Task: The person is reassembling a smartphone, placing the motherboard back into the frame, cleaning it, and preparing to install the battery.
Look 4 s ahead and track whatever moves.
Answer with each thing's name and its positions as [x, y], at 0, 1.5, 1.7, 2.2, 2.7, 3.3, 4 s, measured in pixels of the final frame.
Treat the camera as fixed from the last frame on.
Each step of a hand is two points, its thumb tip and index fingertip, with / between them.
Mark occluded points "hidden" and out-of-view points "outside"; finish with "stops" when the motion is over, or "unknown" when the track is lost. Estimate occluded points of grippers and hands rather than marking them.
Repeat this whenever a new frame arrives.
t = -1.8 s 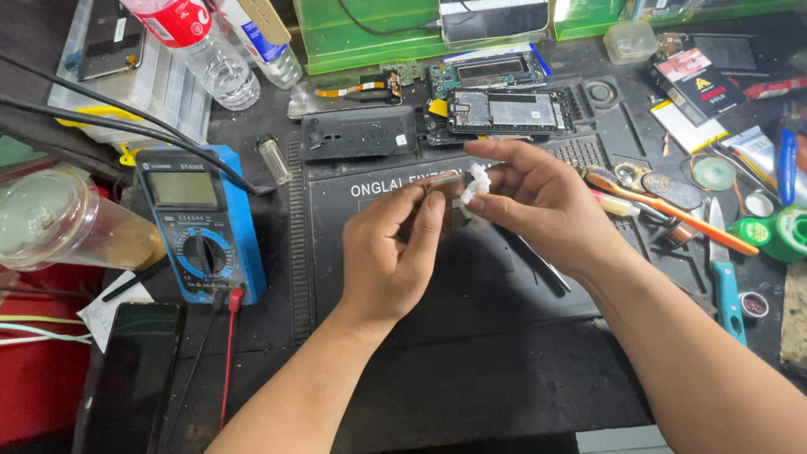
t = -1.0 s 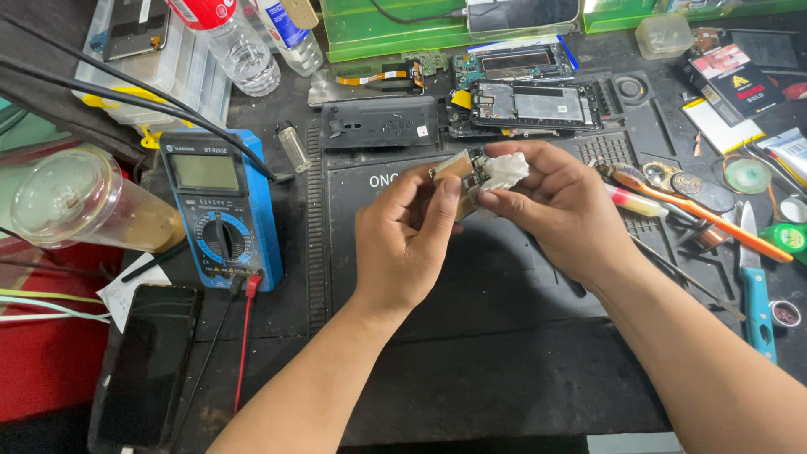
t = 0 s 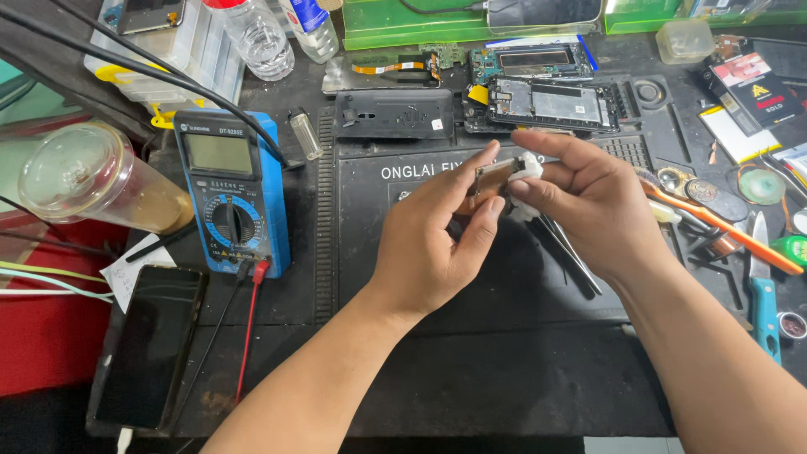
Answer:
phone motherboard with copper shielding: [497, 175] [475, 167] [476, 164] [467, 160] [480, 160] [482, 198] [473, 183]
crumpled white tissue: [528, 168] [492, 189] [492, 200] [476, 188] [479, 181] [485, 170] [496, 164]
left hand: [495, 214]/[495, 156] [468, 186]/[493, 198] [463, 181]/[489, 192] [457, 177]/[486, 181] [437, 167]/[490, 179] [517, 221]/[518, 198] [470, 205]/[486, 179]
right hand: [515, 190]/[515, 143] [514, 200]/[495, 197] [485, 198]/[473, 216] [484, 204]/[481, 210] [494, 191]/[490, 204] [508, 182]/[499, 179] [512, 187]/[518, 177]

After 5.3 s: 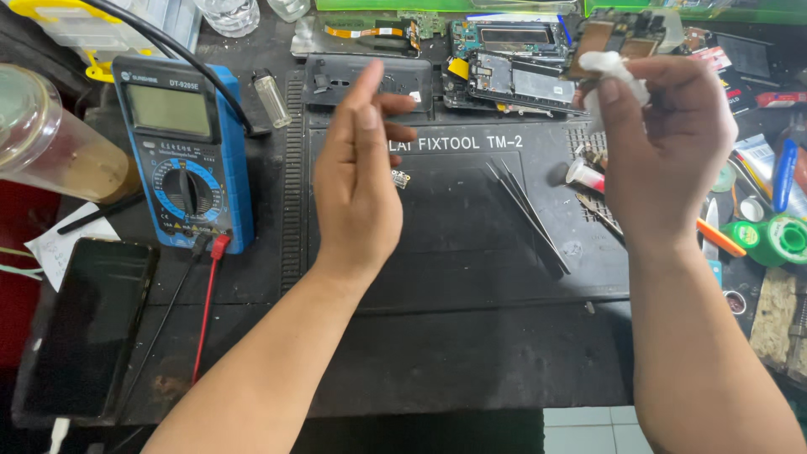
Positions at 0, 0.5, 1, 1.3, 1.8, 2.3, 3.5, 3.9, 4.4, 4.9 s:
phone motherboard with copper shielding: [618, 43] [449, 165] [461, 162] stops
crumpled white tissue: [610, 78] [484, 164] [486, 149] [496, 150] [483, 162] [498, 148] [490, 195] [505, 155] [489, 184] [489, 201]
small charging circuit board: [400, 179] [391, 180] [397, 181] [439, 168] [479, 182] [480, 169] [474, 192] [471, 176] [467, 180] [474, 181]
left hand: [368, 126]/[378, 74] [343, 188]/[358, 200] [347, 193]/[367, 200] [432, 187]/[425, 171] [457, 199]/[464, 171] [477, 197]/[463, 169] [462, 190]/[461, 198] [454, 173]/[459, 191] [459, 179]/[461, 192] [471, 186]/[466, 195]
right hand: [613, 84]/[632, 86] [485, 178]/[486, 162] [498, 158]/[502, 153] [505, 145]/[497, 144] [508, 171]/[472, 153] [514, 165]/[523, 158] [484, 192]/[483, 184] [526, 160]/[526, 146] [480, 191]/[495, 136] [477, 195]/[492, 179]

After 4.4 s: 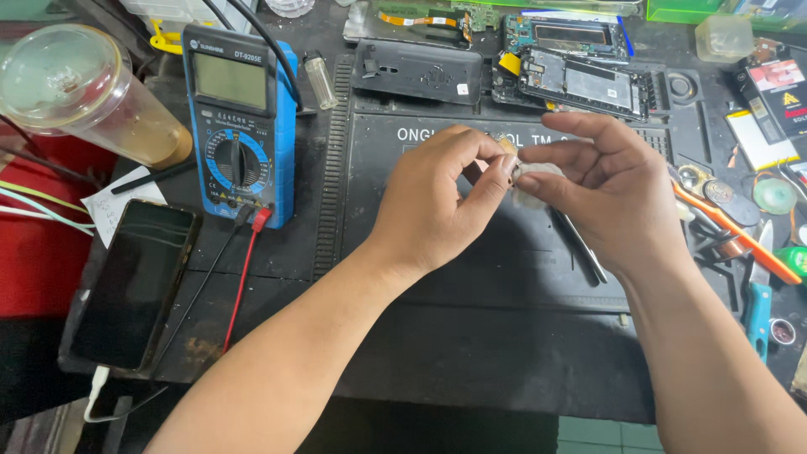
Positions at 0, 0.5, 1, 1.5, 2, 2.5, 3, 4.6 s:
crumpled white tissue: [535, 180] [533, 199] [530, 189] [522, 201] [575, 181] [539, 198] [535, 159] [526, 174]
small charging circuit board: [514, 174] [521, 176] [531, 156] [553, 148] [575, 139] [482, 161] hidden hidden
left hand: [511, 171]/[508, 185] [520, 179]/[512, 189] [516, 174]/[508, 185] [514, 165]/[517, 170] [558, 203]/[559, 119] [434, 197]/[462, 146] [431, 150]/[430, 152] [436, 177]/[442, 163]
right hand: [524, 187]/[546, 132] [521, 191]/[538, 176] [519, 185]/[529, 151] [517, 191]/[524, 158] [562, 168]/[568, 159] [539, 196]/[523, 143] [535, 176]/[542, 170] [525, 178]/[517, 169]

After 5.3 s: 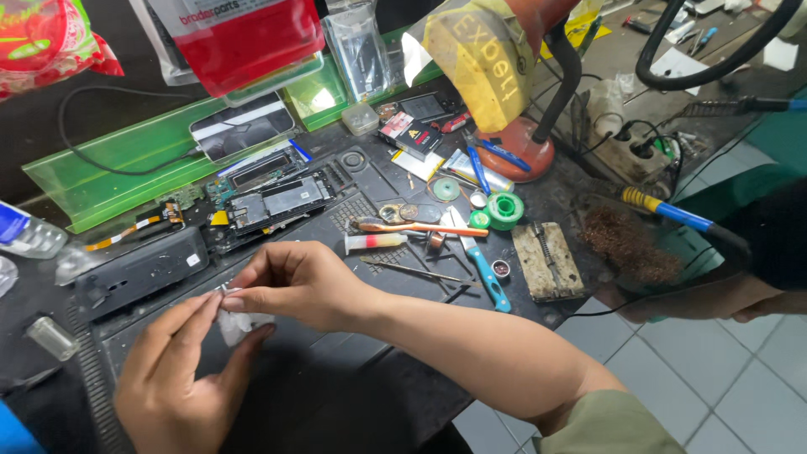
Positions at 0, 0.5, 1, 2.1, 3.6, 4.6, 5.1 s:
phone motherboard with copper shielding: hidden hidden hidden [226, 315] [220, 334] [66, 313] [141, 347]
crumpled white tissue: [237, 322] [271, 281] [264, 309] [315, 166] stops
small charging circuit board: [227, 291] [239, 306] [245, 313] [235, 306] [238, 307] [90, 285] [182, 313]
left hand: [264, 328]/[217, 304] [244, 330]/[205, 305] [251, 335]/[208, 312] [257, 320]/[240, 293] [270, 342]/[230, 290] [132, 312]/[40, 284] [196, 348]/[160, 289]
right hand: [235, 310]/[242, 300] [270, 267]/[276, 267] [275, 285]/[289, 277] [285, 234]/[280, 177] [300, 232]/[294, 145] [299, 236]/[293, 144] [296, 239]/[290, 147]

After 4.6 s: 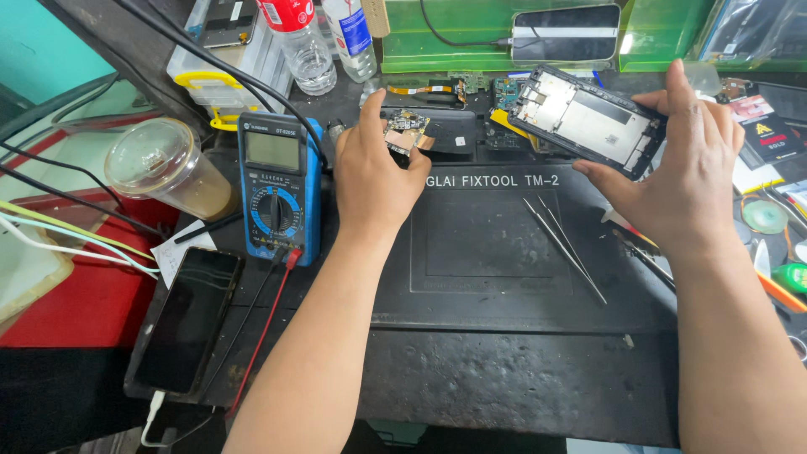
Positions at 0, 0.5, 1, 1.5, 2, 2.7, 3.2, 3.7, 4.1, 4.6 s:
phone motherboard with copper shielding: [405, 134] [447, 194] [413, 180] [392, 171] stops
small charging circuit board: [409, 121] [458, 184] [434, 168] hidden hidden [436, 167] stops
black phone frame with silver plate: [588, 121] [584, 124] [559, 139] [456, 179] [440, 178] [479, 193] [491, 192] [500, 233] [479, 246] [484, 242]
metal tweezers: [565, 247] [565, 247] [565, 247] [594, 205] [614, 175] [691, 165] stops
left hand: [413, 160]/[382, 101] [446, 219]/[452, 154] [418, 193]/[414, 167] [451, 181]/[476, 152] [409, 164]/[394, 173] [459, 187]/[482, 173] [469, 188]/[489, 184] [405, 170]/[439, 137] [387, 163]/[430, 137] [408, 160]/[446, 185]
right hand: [579, 175]/[679, 73] [576, 176]/[675, 75] [560, 186]/[646, 89] [519, 213]/[538, 156] [614, 204]/[615, 174] [541, 197]/[535, 192] [478, 272]/[531, 168] [528, 287]/[508, 204] [504, 287]/[484, 219] [556, 194]/[547, 175]

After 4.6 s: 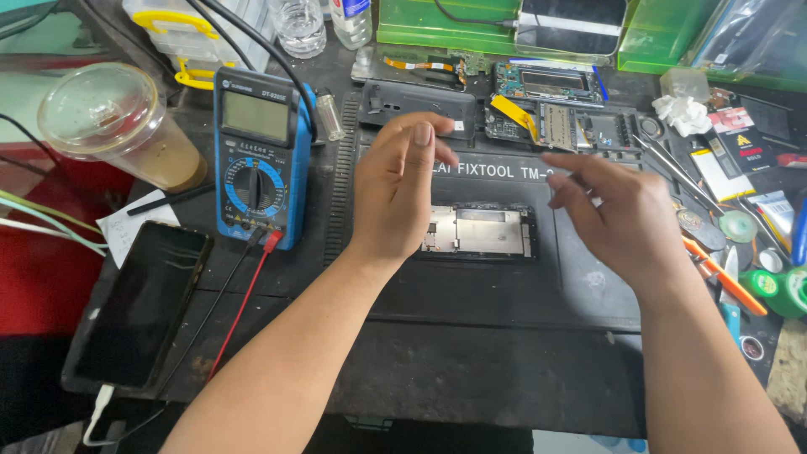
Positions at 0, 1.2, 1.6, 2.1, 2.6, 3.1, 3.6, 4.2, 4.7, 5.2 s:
small metal shield plate: [557, 126] [606, 110] [589, 146] [565, 193] hidden hidden hidden [575, 201] hidden hidden
left hand: [421, 139]/[453, 170] [460, 161]/[471, 146] [468, 169]/[477, 157] [454, 168]/[466, 166] [439, 160]/[433, 125] [431, 164]/[423, 226] [372, 158]/[402, 205] [377, 150]/[411, 201] [412, 174]/[435, 204] [455, 178]/[455, 213]
right hand: [558, 188]/[549, 168] [627, 131]/[628, 124] [573, 186]/[558, 171] [543, 205]/[542, 181] [576, 187]/[562, 185] [563, 195]/[554, 197] [565, 196]/[553, 200] [562, 195]/[552, 200] [561, 195]/[553, 198] [565, 197]/[555, 205]

